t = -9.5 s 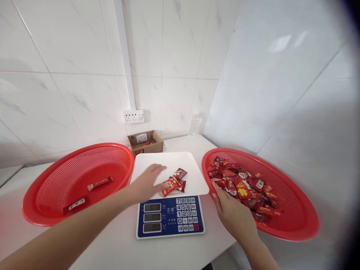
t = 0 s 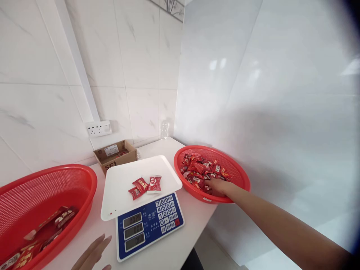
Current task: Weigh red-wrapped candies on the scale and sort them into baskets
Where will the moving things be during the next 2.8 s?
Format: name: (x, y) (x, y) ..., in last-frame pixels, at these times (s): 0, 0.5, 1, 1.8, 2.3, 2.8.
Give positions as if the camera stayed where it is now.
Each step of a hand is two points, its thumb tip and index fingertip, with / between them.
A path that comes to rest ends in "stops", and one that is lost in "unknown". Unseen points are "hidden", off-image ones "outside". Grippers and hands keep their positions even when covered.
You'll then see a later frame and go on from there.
dark red wrapped candy: hidden (199, 164) (137, 239) (141, 259) (150, 202) (146, 189)
red wrapped candy: hidden hidden (158, 240) (139, 196) stops

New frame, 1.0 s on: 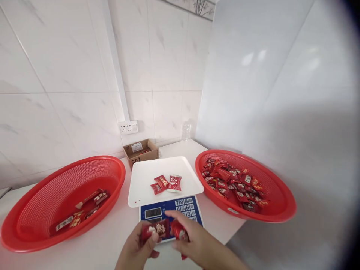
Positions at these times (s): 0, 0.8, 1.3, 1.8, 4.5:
dark red wrapped candy: (156, 229) (157, 249) (168, 199) (163, 185) (163, 185)
red wrapped candy: (180, 233) (163, 189) stops
right hand: (174, 243)/(164, 212) (167, 256)/(161, 242) (172, 202)/(169, 197) (183, 208)/(180, 203) unknown

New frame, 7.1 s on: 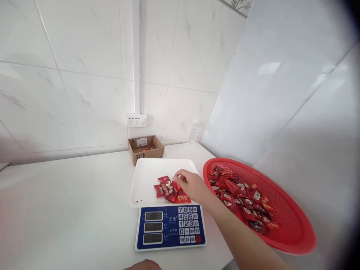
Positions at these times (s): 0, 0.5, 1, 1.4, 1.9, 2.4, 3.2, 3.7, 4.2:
small bunch of red candies: (166, 187) (166, 187) (166, 187) (166, 187) (166, 187) (166, 187) (170, 186) (168, 186) (108, 187)
orange-red wrapped candy: hidden (189, 206) (177, 243) outside (214, 235) (232, 205) (230, 200) stops
right hand: (175, 176)/(175, 181) (179, 187)/(175, 190) (161, 268)/(154, 237) outside/(150, 259) (207, 238)/(202, 225) (230, 208)/(228, 202) (228, 200)/(226, 195) stops

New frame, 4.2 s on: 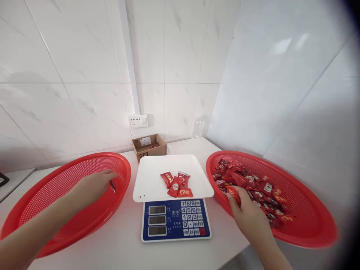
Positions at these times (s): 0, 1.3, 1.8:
small bunch of red candies: (112, 184) (102, 202) (102, 202)
orange-red candy with yellow lettering: (185, 193) (186, 189) (169, 181)
left hand: (106, 181)/(118, 181) (193, 191)/(190, 177) (181, 172)/(179, 167)

